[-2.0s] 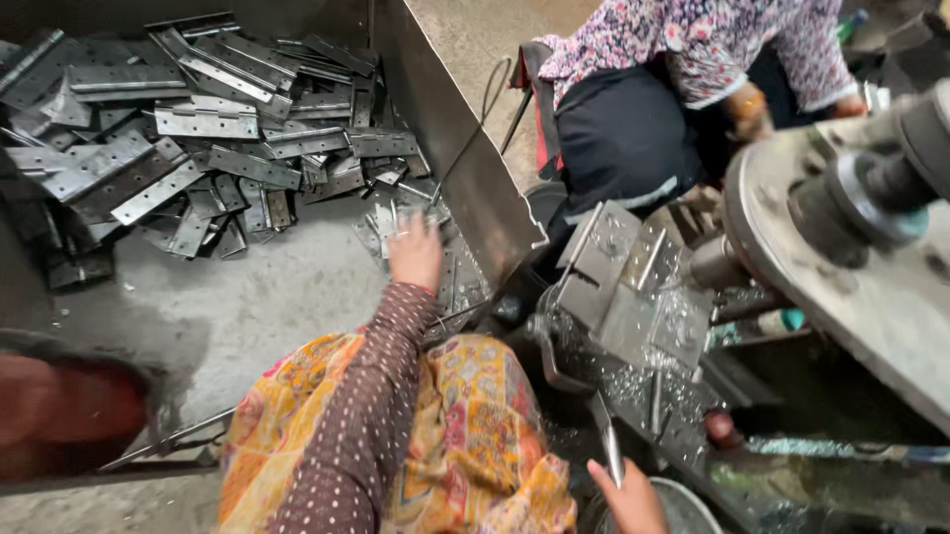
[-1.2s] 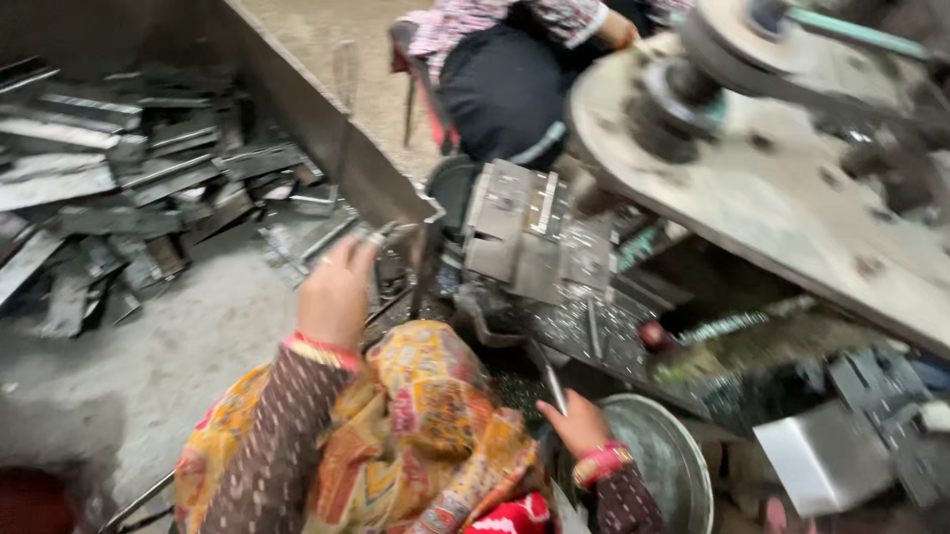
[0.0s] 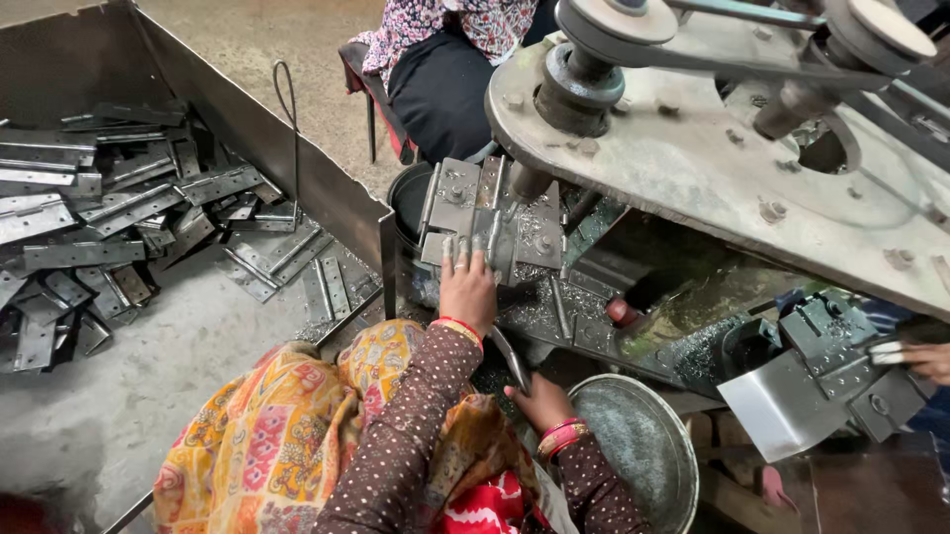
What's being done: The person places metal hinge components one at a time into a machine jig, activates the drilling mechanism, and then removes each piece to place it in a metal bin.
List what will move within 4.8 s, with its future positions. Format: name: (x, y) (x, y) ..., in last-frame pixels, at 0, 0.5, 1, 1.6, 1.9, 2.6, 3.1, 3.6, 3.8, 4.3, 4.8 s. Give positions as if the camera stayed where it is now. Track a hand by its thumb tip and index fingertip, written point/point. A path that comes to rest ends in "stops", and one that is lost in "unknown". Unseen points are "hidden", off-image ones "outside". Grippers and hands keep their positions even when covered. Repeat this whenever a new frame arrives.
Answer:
metal machine lever handle: (503, 349) (499, 364) (506, 360) (506, 360) (503, 374) (503, 355) (501, 368) (498, 366) (501, 359) (508, 349) (513, 348)
steel hinge: (493, 242) (491, 241) (495, 242) (495, 224) (500, 231) (497, 215) (499, 212) (495, 194) (500, 193) (501, 263) (504, 239)
left hand: (485, 283)/(480, 269) (492, 281)/(489, 272) (492, 288)/(491, 275) (499, 253)/(488, 236) (496, 276)/(490, 266) (494, 261)/(491, 250) (496, 263)/(494, 253) (489, 236)/(486, 234) (487, 234)/(487, 231) (491, 308)/(489, 288) (503, 262)/(500, 261)
right hand: (506, 391)/(528, 390) (500, 395)/(516, 395) (504, 395)/(525, 396) (502, 393)/(523, 395) (503, 400)/(512, 404) (506, 395)/(527, 397) (500, 400)/(508, 400) (495, 390)/(500, 394) (502, 397)/(518, 403) (507, 384)/(528, 382) (513, 385)/(534, 388)

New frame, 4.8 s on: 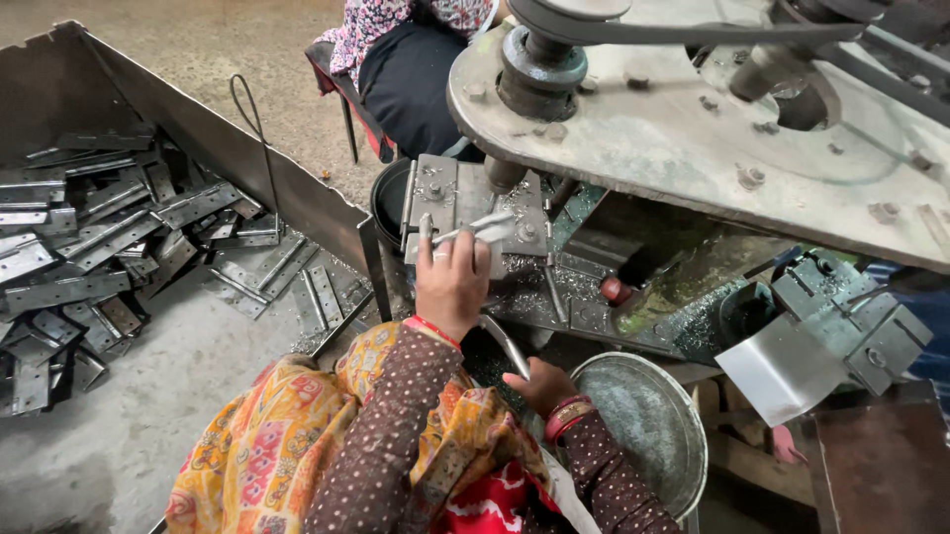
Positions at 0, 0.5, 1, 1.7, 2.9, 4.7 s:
metal machine lever handle: (503, 340) (496, 336) (499, 351) (495, 363) (497, 362) hidden
steel hinge: (475, 233) (456, 246) (473, 217) (476, 235) (477, 205) hidden
left hand: (477, 256)/(473, 255) (490, 283)/(456, 260) (482, 244)/(464, 225) (469, 281)/(464, 264) (478, 255)/(470, 239) (117, 329)/(96, 320)
right hand: (506, 376)/(527, 377) (503, 377)/(527, 376) (499, 389)/(515, 385) (489, 395)/(504, 389) (498, 392)/(510, 394) unknown

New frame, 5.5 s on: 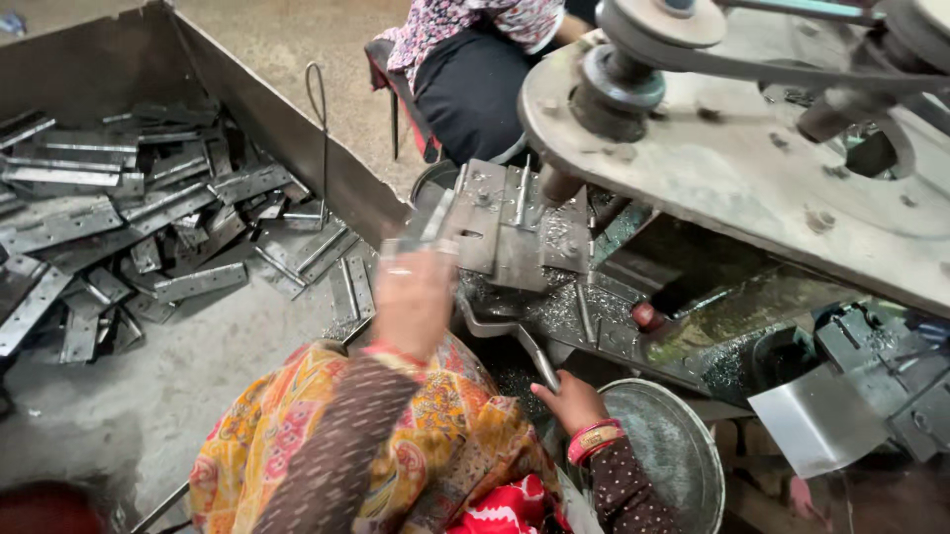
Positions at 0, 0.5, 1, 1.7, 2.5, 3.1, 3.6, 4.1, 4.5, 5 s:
metal machine lever handle: (525, 341) (529, 345) (527, 351) (526, 359) (520, 367) (520, 371) (528, 357) stops
steel hinge: (435, 225) (489, 236) (519, 227) (522, 233) (523, 210) (526, 199) (523, 227) (536, 242) (510, 239) (521, 244)
left hand: (433, 282)/(434, 255) (498, 272)/(476, 245) (521, 265)/(509, 245) (522, 272)/(511, 248) (521, 254)/(514, 236) (518, 237)/(514, 231) (520, 283)/(515, 265) (547, 263)/(544, 256) (511, 261)/(485, 236) (522, 284)/(513, 264)
right hand: (533, 386)/(556, 385) (532, 386)/(554, 383) (527, 387)/(549, 385) (536, 396)/(549, 399) (529, 399)/(534, 401) (523, 402)/(533, 410) (529, 395)/(547, 398) stops

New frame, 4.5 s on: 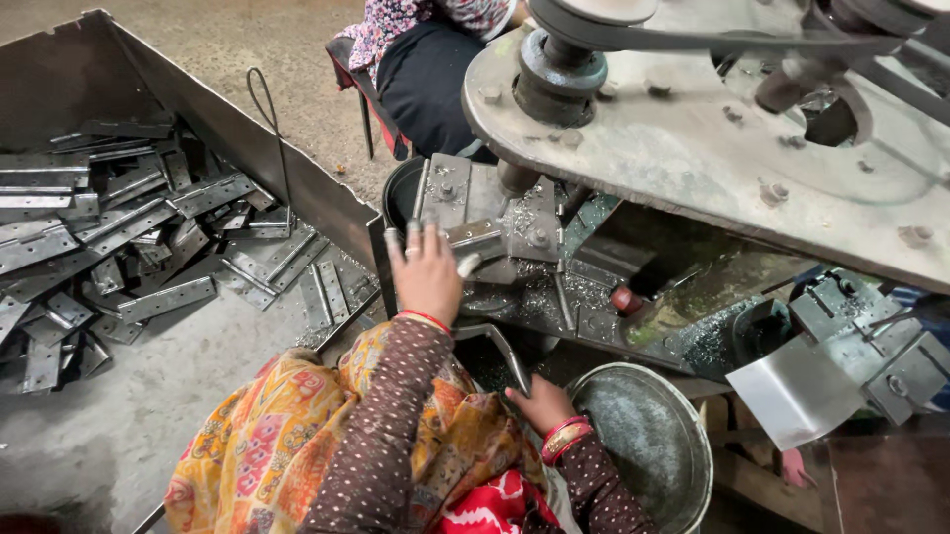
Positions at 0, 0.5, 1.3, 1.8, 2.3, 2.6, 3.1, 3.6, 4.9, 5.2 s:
metal machine lever handle: (505, 349) (505, 353) (500, 370) (506, 357) (505, 356) (500, 372) (506, 357) (507, 345) (499, 373) (512, 339)
steel hinge: (469, 240) (481, 244) (482, 225) (485, 222) (482, 215) (484, 212) (487, 197) (484, 201) (482, 198) (485, 192)
left hand: (471, 262)/(445, 238) (484, 284)/(476, 265) (482, 256)/(472, 238) (484, 259)/(478, 247) (480, 256)/(476, 244) (485, 257)/(481, 248) (485, 241)/(481, 235) (484, 249)/(478, 237) (475, 247)/(473, 238) (452, 309)/(464, 279)
right hand: (507, 391)/(525, 390) (505, 392)/(528, 393) (501, 399)/(518, 401) (508, 399)/(530, 397) (506, 392)/(529, 392) (499, 400)/(518, 402) (510, 395)/(530, 394) (511, 389)/(532, 384) (496, 401)/(506, 399) (519, 376)/(543, 365)

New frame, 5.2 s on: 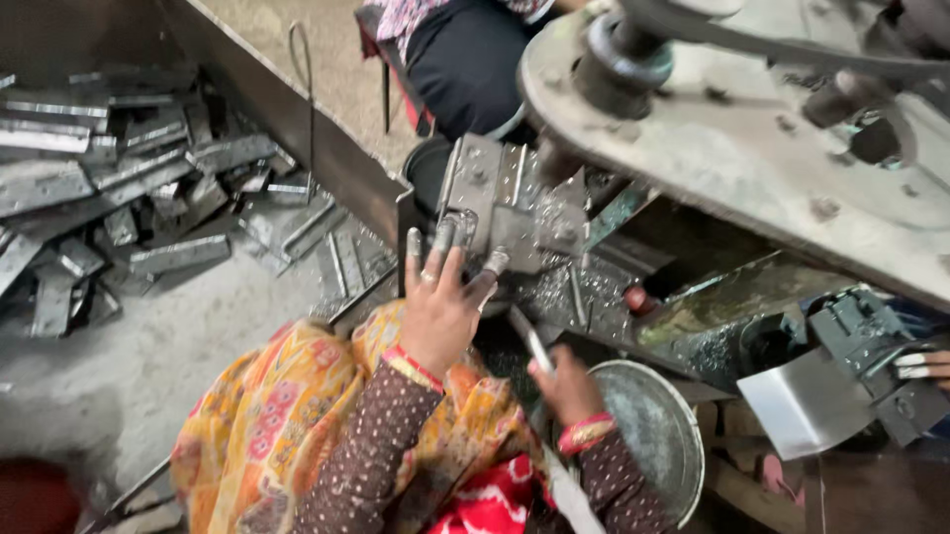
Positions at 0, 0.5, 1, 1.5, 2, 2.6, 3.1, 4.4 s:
metal machine lever handle: (525, 329) (535, 335) (535, 335) (535, 335) (535, 335) (539, 308) (533, 304) (524, 332)
steel hinge: (517, 177) (517, 177) (517, 177) (517, 177) (417, 226) hidden hidden hidden
steel hinge: (180, 255) (180, 255) (180, 255) (180, 255) (180, 255) (164, 272) (196, 286) (486, 241)
left hand: (480, 295)/(495, 266) (513, 363)/(537, 339) (555, 426)/(569, 392) (549, 407)/(561, 385) (392, 292)/(389, 268) (164, 275)/(167, 257) (175, 299)/(178, 285) (503, 280)/(470, 254)
right hand: (531, 366)/(554, 357) (538, 395)/(537, 370) (540, 417)/(550, 440) (563, 388)/(571, 387) (553, 338)/(569, 315) (577, 339)/(596, 330) (561, 332)/(584, 331) (530, 376)/(556, 370)

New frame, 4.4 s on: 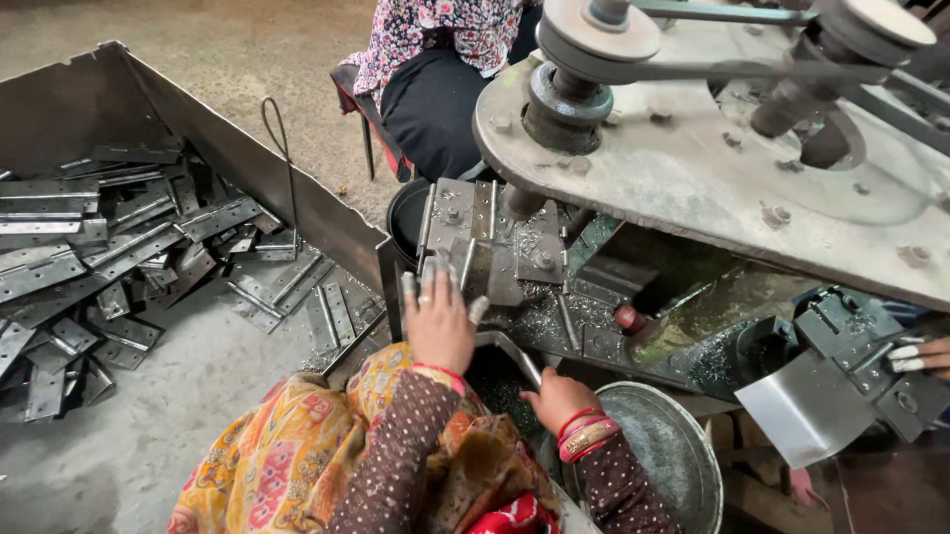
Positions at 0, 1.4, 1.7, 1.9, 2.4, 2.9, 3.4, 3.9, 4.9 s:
metal machine lever handle: (515, 352) (504, 385) (509, 388) (508, 371) (508, 366) (505, 379) (511, 363) (511, 365) (513, 373)
steel hinge: (466, 267) (485, 238) (486, 245) (488, 229) (487, 219) (491, 215) (504, 295) (470, 262) (490, 254)
left hand: (485, 302)/(452, 281) (489, 271)/(477, 258) (487, 290)/(480, 274) (487, 271)/(480, 252) (485, 269)/(480, 258) (486, 255)/(483, 247) (490, 318)/(490, 307) (479, 280)/(471, 255) (488, 294)/(481, 272)
right hand: (525, 395)/(551, 387) (506, 416)/(524, 415) (505, 417)/(521, 414) (515, 411)/(539, 409) (516, 415)/(539, 416) (509, 418)/(526, 422) (517, 407)/(536, 405) stops

